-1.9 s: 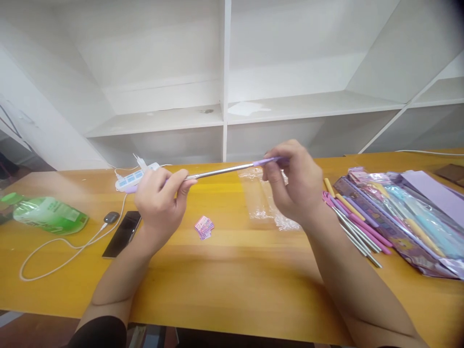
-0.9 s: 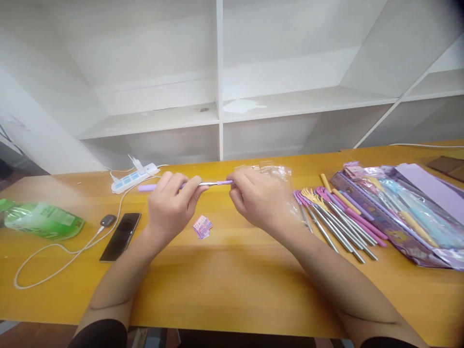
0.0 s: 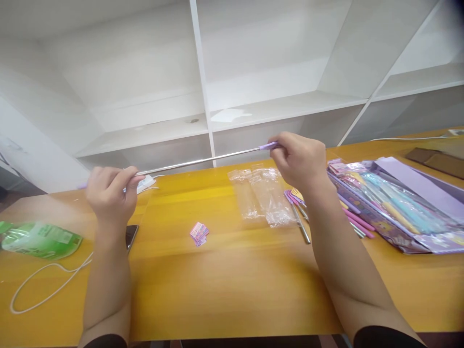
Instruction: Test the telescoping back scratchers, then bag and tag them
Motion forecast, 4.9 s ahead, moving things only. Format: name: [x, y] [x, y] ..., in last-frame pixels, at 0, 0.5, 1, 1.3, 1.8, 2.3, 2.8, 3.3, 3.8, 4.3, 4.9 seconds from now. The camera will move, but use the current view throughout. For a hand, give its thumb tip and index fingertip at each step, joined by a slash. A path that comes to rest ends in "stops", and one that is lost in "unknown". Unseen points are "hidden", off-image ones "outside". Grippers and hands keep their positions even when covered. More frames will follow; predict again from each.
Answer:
purple telescoping back scratcher: [194, 161] [202, 155] [216, 150] [215, 147] [218, 144] [220, 144] [195, 161] [202, 162] [189, 175] [187, 188] [186, 191]
left hand: [145, 175]/[139, 173] [130, 175]/[119, 172] [117, 175]/[107, 174] [117, 176]/[108, 175] [118, 172]/[111, 172] [113, 172]/[110, 173] [150, 176]/[149, 178] [161, 179]/[161, 180] [168, 182]/[169, 183] [188, 191]/[188, 192] [188, 192]/[186, 191]
right hand: [278, 148]/[267, 149] [312, 137]/[301, 137] [346, 131]/[340, 124] [350, 118]/[355, 113] [352, 114]/[360, 111] [354, 115]/[367, 109] [284, 133]/[288, 131] [280, 136]/[286, 136] [254, 154]/[256, 158] [221, 186]/[220, 192] [218, 184]/[216, 186]

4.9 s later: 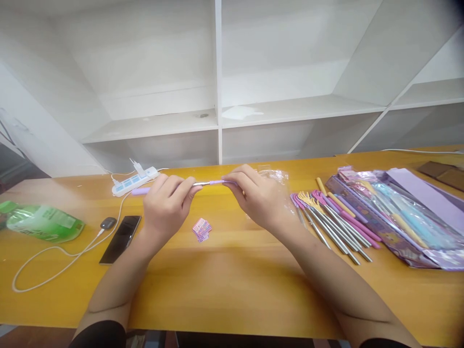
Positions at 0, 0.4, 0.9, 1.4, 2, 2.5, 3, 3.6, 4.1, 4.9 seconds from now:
purple telescoping back scratcher: [196, 185] [193, 175] [196, 162] [214, 148] [240, 139] [251, 135] [235, 140] [221, 154] [201, 171] [196, 188]
left hand: [197, 186]/[195, 185] [186, 180]/[184, 180] [165, 169]/[163, 172] [148, 161]/[147, 165] [125, 160]/[114, 159] [123, 160]/[109, 159] [116, 163]/[105, 163] [160, 171]/[157, 170] [179, 178]/[176, 179] [200, 188]/[198, 190]
right hand: [229, 180]/[227, 182] [239, 169]/[235, 171] [276, 147]/[270, 144] [330, 126]/[320, 122] [412, 114]/[410, 111] [421, 110]/[439, 101] [395, 112]/[398, 103] [332, 126]/[322, 123] [270, 157]/[258, 154] [229, 184]/[221, 186]

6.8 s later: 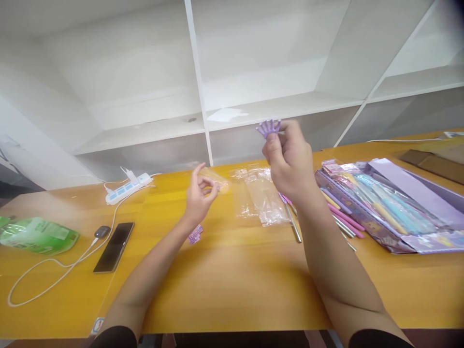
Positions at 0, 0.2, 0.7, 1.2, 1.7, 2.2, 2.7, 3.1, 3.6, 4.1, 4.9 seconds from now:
purple telescoping back scratcher: [273, 140] [237, 156] [213, 188] [212, 183] [212, 182] [212, 181] [214, 182] [214, 181] [199, 170] [179, 166] [173, 168]
clear plastic sleeve bag: [212, 181] [172, 145] [76, 87] [131, 150] [169, 161] [163, 160] [189, 166] [201, 170] [167, 160] [153, 159] [165, 164]
left hand: [218, 187]/[207, 168] [203, 184]/[200, 169] [172, 176]/[146, 158] [181, 175]/[179, 176] [189, 174]/[188, 174] [196, 179]/[194, 176] [190, 174]/[195, 174] [208, 183]/[208, 181] [175, 166]/[175, 165] [185, 168]/[186, 165] [209, 183]/[213, 183]
right hand: [267, 135]/[259, 134] [236, 157]/[222, 163] [202, 187]/[217, 203] [205, 185]/[220, 201] [204, 187]/[207, 169] [206, 190]/[211, 180] [207, 192]/[222, 188] [207, 189]/[218, 176] [219, 180]/[219, 187] [216, 180]/[220, 173] [212, 184]/[213, 184]

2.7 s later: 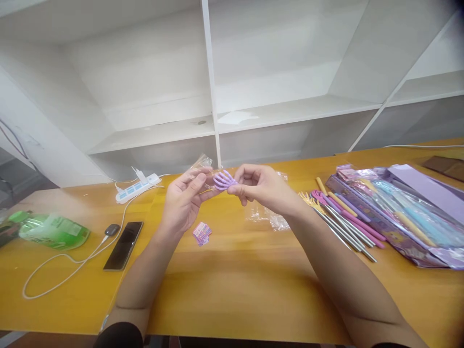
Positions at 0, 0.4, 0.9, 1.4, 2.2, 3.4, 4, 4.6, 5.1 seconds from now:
purple telescoping back scratcher: [229, 183] [228, 182] [214, 170] [194, 165] [188, 167] [197, 160] [201, 165] [190, 166] [187, 175]
clear plastic sleeve bag: [204, 166] [216, 171] [183, 159] [169, 158] [181, 163] [188, 148] [194, 158] [178, 156] [167, 163]
left hand: [207, 174]/[210, 174] [224, 184]/[222, 182] [191, 165]/[190, 165] [201, 168]/[200, 165] [224, 183]/[227, 184] [229, 189]/[236, 179] [233, 195]/[234, 191] [235, 196]/[234, 193] [237, 203]/[234, 200]
right hand: [223, 192]/[236, 189] [222, 190]/[231, 177] [234, 181]/[232, 188] [231, 181]/[234, 174] [227, 185]/[227, 184] [226, 190]/[228, 193] [228, 189]/[232, 191] [224, 189]/[228, 177] [223, 184]/[229, 192]

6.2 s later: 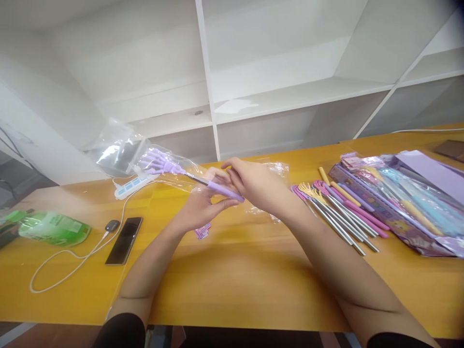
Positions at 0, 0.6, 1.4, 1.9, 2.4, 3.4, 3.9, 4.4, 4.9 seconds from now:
purple telescoping back scratcher: [192, 176] [201, 171] [244, 191] [232, 203] [222, 217] [223, 224] [221, 224] [224, 225] [226, 227]
clear plastic sleeve bag: [160, 162] [179, 157] [242, 185] [228, 192] [218, 206] [221, 213] [221, 209] [223, 210] [225, 210]
small pink label card: hidden hidden hidden hidden hidden hidden hidden [214, 175] [235, 153]
left hand: [240, 200]/[240, 198] [242, 199]/[244, 202] [252, 237]/[252, 241] [217, 191]/[221, 175] [206, 181]/[210, 163] [208, 181]/[206, 182] [206, 183]/[219, 186] [214, 188]/[224, 187] [216, 190]/[226, 187]
right hand: [230, 174]/[223, 173] [240, 178]/[240, 172] [231, 159]/[232, 161] [214, 181]/[217, 178] [208, 197]/[211, 195] [216, 168]/[213, 189] unknown

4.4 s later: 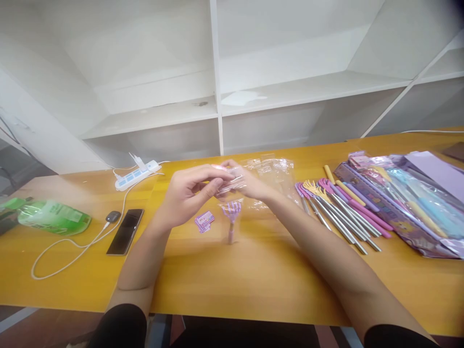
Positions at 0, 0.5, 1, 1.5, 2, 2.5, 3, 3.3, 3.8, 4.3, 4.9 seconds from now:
purple telescoping back scratcher: [232, 220] [234, 222] [234, 222] [229, 216] [232, 217] [229, 215] [229, 216] [229, 216] [222, 213] [225, 216] [225, 209]
clear plastic sleeve bag: [232, 205] [234, 205] [234, 204] [228, 202] [231, 204] [228, 202] [228, 203] [228, 204] [222, 202] [227, 204] [226, 198]
small pink label card: [220, 169] [244, 146] [247, 148] [250, 152] [236, 168] [226, 175] [221, 179] [221, 180] [221, 189] [229, 194] [227, 185]
left hand: [222, 182]/[233, 181] [224, 184]/[235, 181] [223, 185]/[235, 183] [213, 175]/[232, 171] [209, 169]/[231, 164] [217, 166]/[225, 160] [217, 166]/[225, 161] [217, 171]/[223, 161] [213, 167]/[221, 159] [218, 169]/[227, 160] [233, 179]/[234, 181]
right hand: [217, 185]/[218, 179] [234, 159]/[245, 156] [245, 144]/[245, 163] [249, 161]/[256, 148] [239, 174]/[248, 157] [236, 176]/[236, 173] [236, 178]/[225, 177] [240, 180]/[222, 181] [237, 192]/[227, 190] [232, 183]/[227, 165] [233, 179]/[232, 181]

